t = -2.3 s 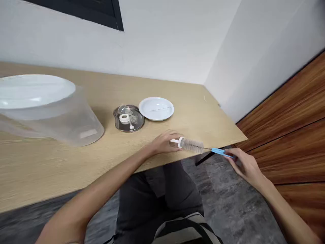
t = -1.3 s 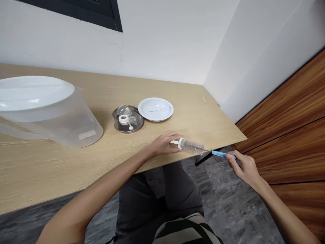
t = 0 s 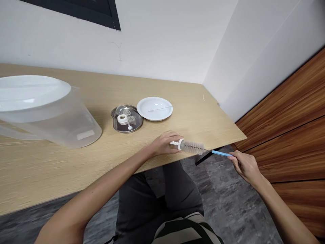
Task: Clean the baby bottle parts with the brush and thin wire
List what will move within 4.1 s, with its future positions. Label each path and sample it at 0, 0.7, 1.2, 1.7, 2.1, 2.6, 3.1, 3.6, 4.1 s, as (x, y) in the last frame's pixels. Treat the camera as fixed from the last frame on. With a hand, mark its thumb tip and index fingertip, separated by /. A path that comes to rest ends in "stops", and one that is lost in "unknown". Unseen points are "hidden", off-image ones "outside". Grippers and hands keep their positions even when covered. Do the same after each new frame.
right hand: (230, 157)/(227, 157) (230, 158)/(228, 153) (231, 160)/(229, 162) (234, 158)/(227, 153) (229, 155)/(232, 163) (227, 158)/(225, 155) (227, 158)/(225, 155) (225, 158)/(225, 154) (226, 154)/(223, 158)

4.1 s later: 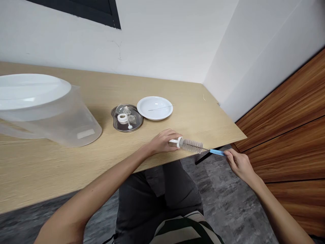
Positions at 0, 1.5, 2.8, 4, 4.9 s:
small baby bottle with white handles: (175, 142) (174, 141) (172, 135) (166, 128) (149, 95)
bottle brush with blue handle: (205, 149) (203, 149) (209, 150) (201, 126) (201, 127)
left hand: (180, 149)/(182, 139) (179, 148)/(181, 138) (175, 142)/(177, 130) (172, 129)/(168, 121) (153, 101)/(161, 102)
right hand: (225, 153)/(223, 157) (221, 159)/(221, 155) (220, 156)/(216, 162) (205, 134)/(207, 132) (204, 134)/(206, 132)

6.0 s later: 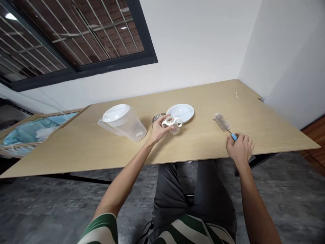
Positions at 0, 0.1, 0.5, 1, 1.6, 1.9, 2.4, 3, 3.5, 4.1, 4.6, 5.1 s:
small baby bottle with white handles: (172, 124) (175, 127) (179, 133) stops
clear straw with disc and white weight ball: (160, 125) (160, 125) (160, 125) (160, 125) (160, 125) (160, 125) (160, 125) (160, 125) (160, 125) (159, 123) (157, 117) (157, 116)
left hand: (176, 127)/(171, 115) (178, 131)/(173, 120) (182, 137)/(178, 125) (182, 138)/(178, 124) (127, 171)/(131, 180) (135, 148)/(140, 158) (150, 105)/(152, 108) (156, 117)/(158, 118) (159, 125)/(159, 127) (159, 124)/(160, 127) (157, 120)/(159, 121) (159, 118)/(159, 120)
right hand: (230, 138)/(237, 136) (230, 138)/(237, 136) (231, 138)/(237, 136) (231, 138)/(238, 134) (230, 140)/(227, 143) (199, 111)/(200, 118) (194, 108)/(198, 115) (196, 109)/(199, 116) (195, 110)/(199, 116) stops

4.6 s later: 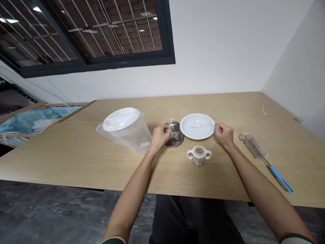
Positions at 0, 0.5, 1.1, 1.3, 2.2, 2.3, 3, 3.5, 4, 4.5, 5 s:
clear straw with disc and white weight ball: (170, 127) (171, 126) (172, 127) (172, 126) (172, 132) (172, 133) (172, 136) stops
left hand: (170, 130)/(171, 131) (173, 128)/(172, 130) (173, 130)/(170, 131) (173, 129)/(170, 132) (172, 132)/(170, 135) (171, 134)/(170, 136) (173, 135)/(170, 138) (165, 126)/(166, 134) (171, 128)/(171, 124) (177, 131)/(175, 127) (177, 131)/(176, 127)

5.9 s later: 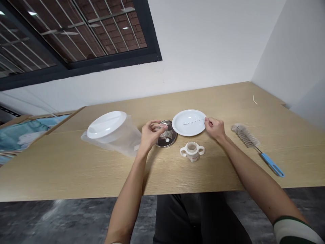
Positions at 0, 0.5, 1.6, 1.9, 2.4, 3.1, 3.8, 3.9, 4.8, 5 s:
clear straw with disc and white weight ball: (165, 132) (171, 131) (190, 142) (191, 144) (190, 146) (193, 147) (192, 147) (193, 147) (194, 144) (194, 144)
left hand: (168, 127)/(161, 122) (167, 128)/(163, 123) (191, 147)/(188, 135) (193, 150)/(193, 138) (193, 151)/(194, 142) (194, 152)/(197, 143) (197, 153)/(197, 144) (197, 154)/(197, 144) (168, 129)/(166, 127) (171, 135)/(168, 131)

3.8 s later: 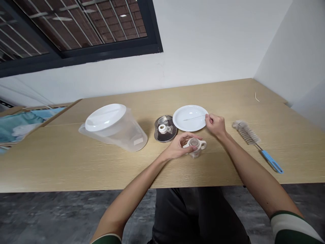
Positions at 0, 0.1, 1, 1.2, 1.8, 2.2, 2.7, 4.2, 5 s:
white bottle collar ring: (162, 128) (162, 128) (162, 128) (161, 128) (160, 127) (161, 127) (161, 128) (162, 121) (152, 114)
clear silicone nipple: (169, 129) (169, 129) (169, 129) (169, 129) (165, 128) (164, 128) (164, 130) (164, 111) (148, 113)
left hand: (198, 149)/(198, 139) (198, 149)/(198, 139) (168, 124)/(166, 122) (171, 131)/(168, 126) (161, 127)/(162, 121) (161, 128)/(162, 122) (164, 129)/(162, 123) (171, 124)/(162, 110) (154, 114)/(160, 112)
right hand: (206, 116)/(212, 124) (207, 116)/(212, 124) (207, 116)/(212, 124) (206, 115)/(212, 124) (207, 116)/(212, 123) (207, 116)/(212, 123) (207, 116)/(212, 123) (167, 113)/(170, 109) (156, 118)/(153, 110)

